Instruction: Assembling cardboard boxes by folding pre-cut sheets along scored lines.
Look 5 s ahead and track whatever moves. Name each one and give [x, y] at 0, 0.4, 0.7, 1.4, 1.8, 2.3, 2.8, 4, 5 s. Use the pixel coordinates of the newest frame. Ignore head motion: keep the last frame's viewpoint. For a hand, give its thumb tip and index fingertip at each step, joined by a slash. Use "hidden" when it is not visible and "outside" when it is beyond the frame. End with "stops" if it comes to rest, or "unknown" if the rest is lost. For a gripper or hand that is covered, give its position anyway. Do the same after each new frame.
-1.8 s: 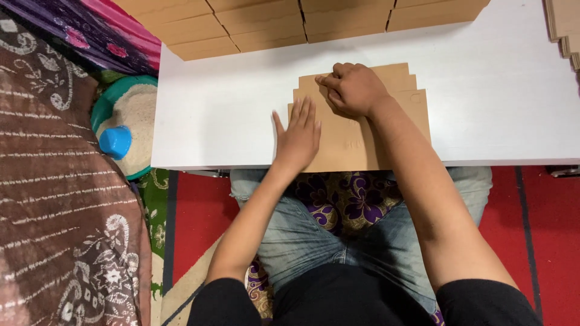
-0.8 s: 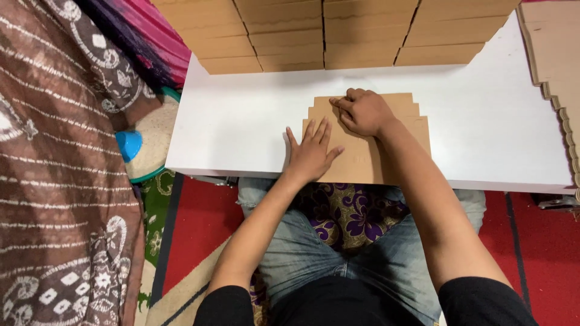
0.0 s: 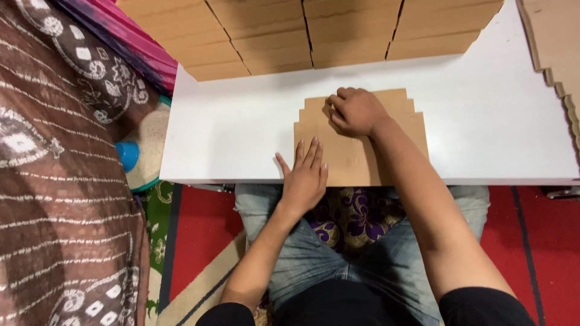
left hand: [324, 164]/[320, 144] [328, 208]/[322, 182] [323, 197]/[322, 179] [325, 133]/[311, 100] [320, 93]/[307, 77] [317, 150]/[303, 123] [315, 179]/[300, 149] [317, 90]/[292, 79] [316, 179]/[298, 143]
right hand: [330, 114]/[338, 107] [331, 110]/[328, 98] [334, 110]/[331, 98] [334, 104]/[333, 96] [333, 102]/[334, 97] [335, 103]/[335, 101] [337, 105]/[331, 98] [331, 105]/[334, 104] [332, 108]/[330, 100]

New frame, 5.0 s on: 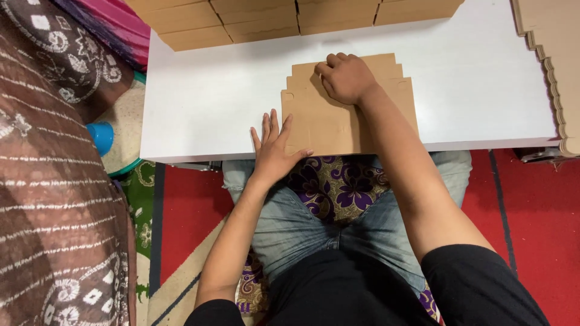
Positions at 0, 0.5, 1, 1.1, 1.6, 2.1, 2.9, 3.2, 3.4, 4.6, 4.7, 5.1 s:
left hand: [311, 150]/[291, 114] [317, 117]/[289, 87] [315, 60]/[283, 49] [313, 60]/[284, 49] [312, 128]/[290, 105] [313, 111]/[288, 90] [308, 69]/[282, 50] [310, 100]/[287, 78] [313, 128]/[289, 102] [305, 83]/[299, 58] [306, 80]/[300, 58] [302, 75]/[307, 58]
right hand: [324, 77]/[321, 70] [329, 76]/[322, 67] [330, 75]/[322, 65] [329, 74]/[323, 67] [328, 75]/[321, 67] [329, 76]/[321, 68] [328, 76]/[320, 69] [327, 75]/[319, 67] [328, 75]/[319, 68] [331, 77]/[332, 73] [332, 76]/[334, 72] [310, 81]/[326, 72]

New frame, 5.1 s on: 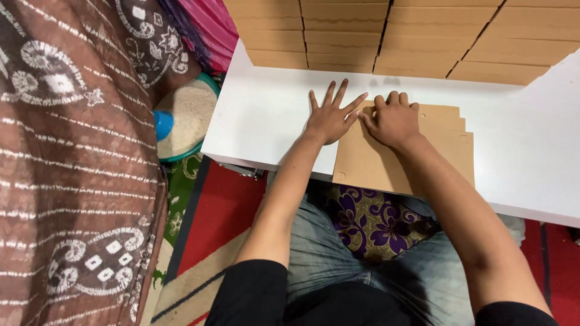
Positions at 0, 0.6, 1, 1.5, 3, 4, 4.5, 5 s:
right hand: [363, 117]/[380, 112] [358, 158]/[365, 139] [354, 193]/[360, 181] [356, 151]/[361, 135] [334, 199]/[348, 163] [342, 168]/[349, 137] [395, 171]/[403, 144] [439, 185]/[463, 162]

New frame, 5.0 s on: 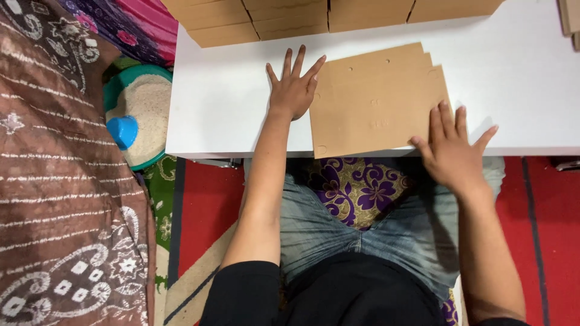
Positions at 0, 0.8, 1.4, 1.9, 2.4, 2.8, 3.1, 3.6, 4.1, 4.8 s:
folded brown cardboard box blank: [381, 101] [380, 101] [378, 101] [376, 101] [373, 97] [371, 94] [373, 95] [373, 96] [373, 95] [366, 94]
left hand: [314, 77]/[323, 57] [313, 76]/[323, 58] [313, 75]/[322, 58] [318, 76]/[323, 59] [404, 91]/[395, 62] [408, 90]/[405, 60] [405, 94]/[397, 63] [335, 97]/[317, 71] [334, 97]/[322, 71] [330, 97]/[321, 70]
right hand: [410, 137]/[433, 108] [315, 111]/[320, 84] [377, 96]/[380, 68] [401, 89]/[408, 63] [413, 86]/[407, 59] [413, 85]/[409, 58] [413, 85]/[410, 57] [413, 85]/[408, 57] [408, 82]/[407, 56] [381, 51]/[396, 26]

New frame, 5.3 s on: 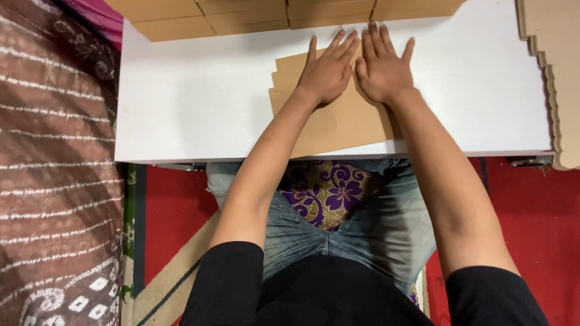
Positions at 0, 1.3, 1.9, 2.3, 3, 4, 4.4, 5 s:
folded brown cardboard box blank: [335, 101] [342, 99] [346, 99] [343, 98] [342, 101] [348, 95] [347, 98] [343, 100]
right hand: [358, 57]/[365, 30] [368, 123]/[381, 91] [374, 162]/[389, 128] [371, 111]/[380, 81] [366, 70]/[373, 44] [414, 68]/[419, 50] [370, 69]/[414, 46] [369, 75]/[374, 47]

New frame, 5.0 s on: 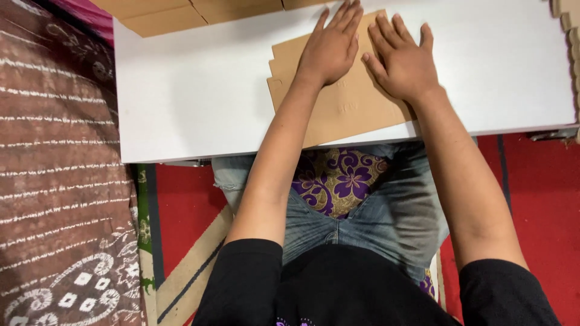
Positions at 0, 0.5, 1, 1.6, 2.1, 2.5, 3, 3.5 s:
left hand: [356, 36]/[361, 9] [335, 72]/[309, 46] [330, 122]/[307, 91] [335, 176]/[311, 139] [344, 171]/[313, 133] [328, 89]/[298, 58] [323, 75]/[301, 44] [321, 83]/[307, 49]
right hand: [366, 55]/[372, 23] [366, 53]/[371, 24] [369, 52]/[369, 26] [365, 51]/[366, 27] [365, 53]/[365, 29] [366, 55]/[366, 29] [371, 55]/[368, 29] [325, 66]/[323, 38]

